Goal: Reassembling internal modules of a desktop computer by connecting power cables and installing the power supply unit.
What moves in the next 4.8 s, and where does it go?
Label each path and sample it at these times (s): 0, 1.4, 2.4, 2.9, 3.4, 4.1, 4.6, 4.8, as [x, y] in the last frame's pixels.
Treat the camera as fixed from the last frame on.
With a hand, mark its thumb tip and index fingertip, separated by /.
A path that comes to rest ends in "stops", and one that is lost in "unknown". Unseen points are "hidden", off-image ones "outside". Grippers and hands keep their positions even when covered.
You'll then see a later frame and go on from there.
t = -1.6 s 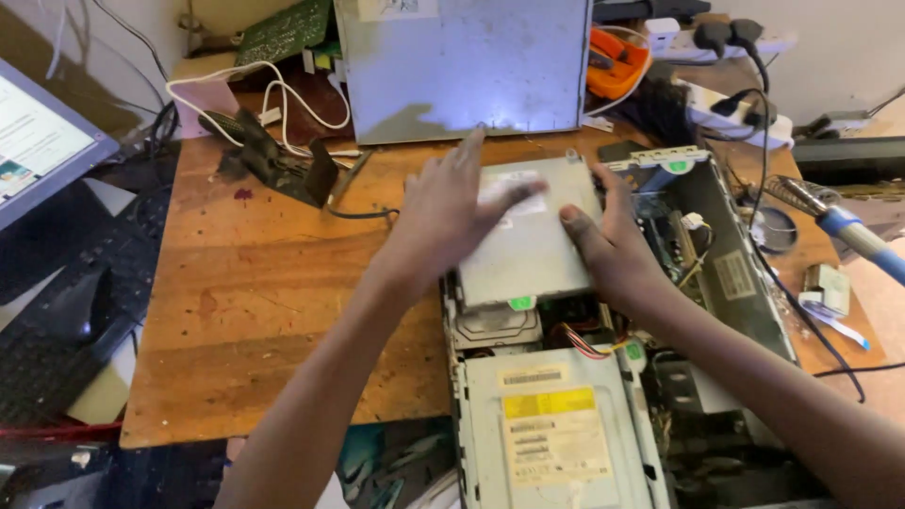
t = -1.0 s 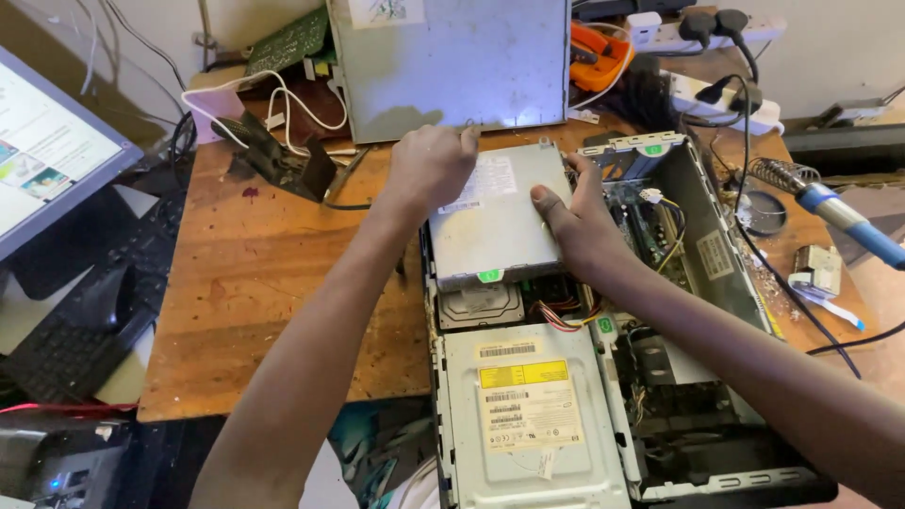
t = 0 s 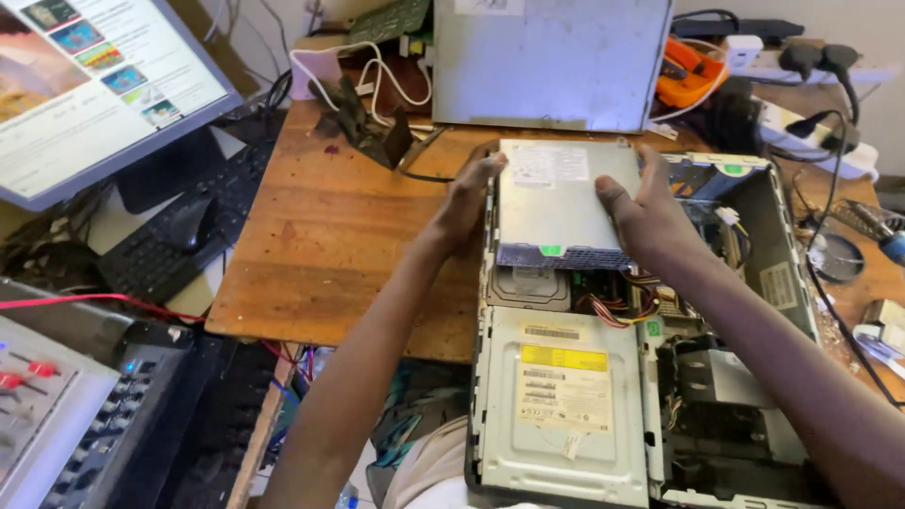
silver power supply unit: [564, 198] [573, 192] [572, 188] [565, 184] [583, 182] [577, 187] [583, 185] [585, 190]
left hand: [507, 158]/[515, 139] [511, 131]/[519, 130] [490, 151]/[496, 142] [483, 159]/[486, 132] [507, 240]/[478, 125] [508, 250]/[482, 122] [514, 237]/[493, 131] [516, 234]/[487, 127]
right hand: [602, 176]/[645, 145] [621, 160]/[645, 146] [617, 158]/[634, 151] [614, 158]/[630, 150] [617, 143]/[630, 149] [623, 152]/[639, 147] [628, 149]/[647, 151] [634, 153]/[643, 154]

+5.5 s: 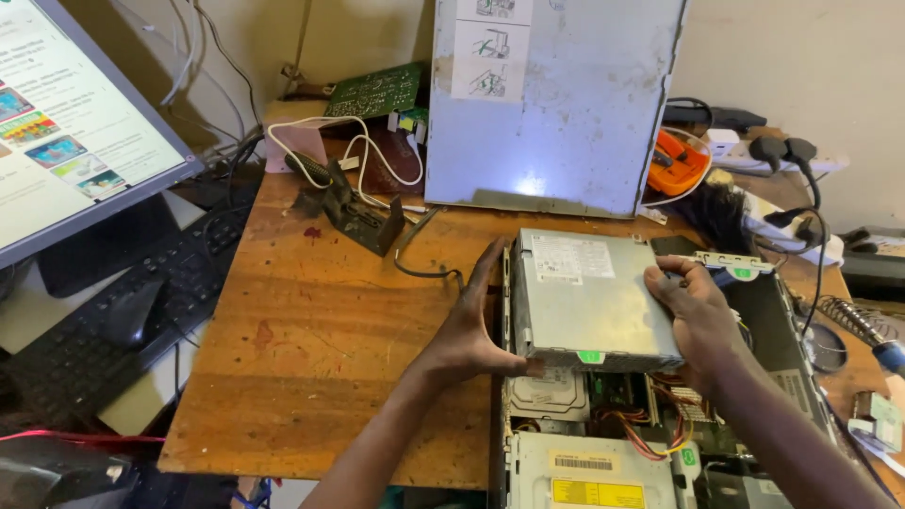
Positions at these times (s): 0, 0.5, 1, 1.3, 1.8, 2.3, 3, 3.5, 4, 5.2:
silver power supply unit: [594, 296] [605, 288] [600, 291] [602, 296] [601, 293] [600, 300] [602, 296] [600, 277] [597, 279] [599, 289]
left hand: [538, 365]/[501, 239] [544, 371]/[507, 223] [543, 371]/[512, 229] [535, 350]/[515, 225] [521, 229]/[531, 232] [521, 242]/[530, 235] [522, 238]/[526, 237] [521, 260]/[523, 233] [507, 264]/[518, 222] [521, 212]/[551, 199]
right hand: [650, 270]/[654, 262] [662, 260]/[664, 254] [642, 269]/[663, 262] [647, 275]/[668, 271] [647, 271]/[667, 267] [647, 272]/[661, 268] [578, 381]/[580, 286] [557, 349]/[562, 253] [546, 352]/[550, 255] [540, 360]/[555, 270]

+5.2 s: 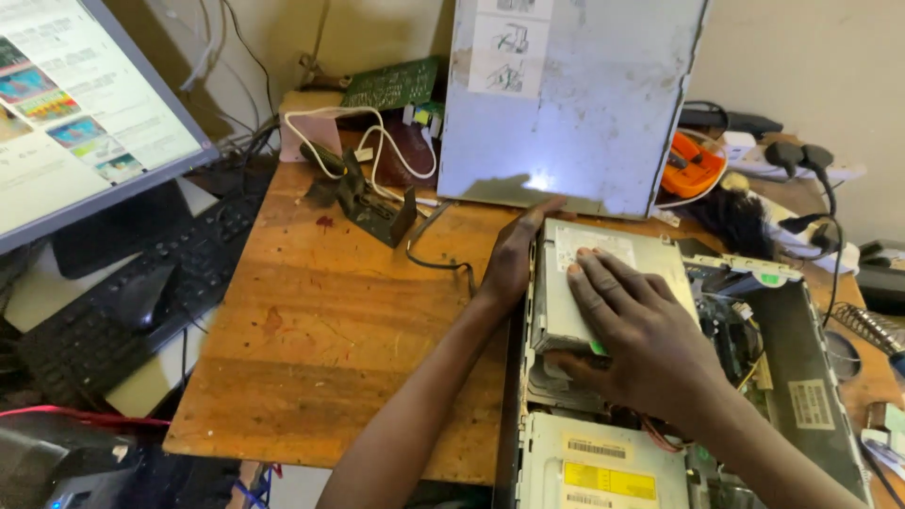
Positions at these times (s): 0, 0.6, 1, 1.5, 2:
silver power supply unit: [615, 288] [621, 297] [623, 308] [627, 302] [621, 312]
left hand: [536, 210]/[567, 199] [594, 241]/[592, 248] [583, 234]/[580, 251] [585, 229]/[584, 242] [582, 232]/[565, 232]
right hand: [552, 358]/[570, 268] [597, 272]/[601, 232] [569, 338]/[570, 261] [592, 373]/[566, 295] [580, 389]/[559, 305]

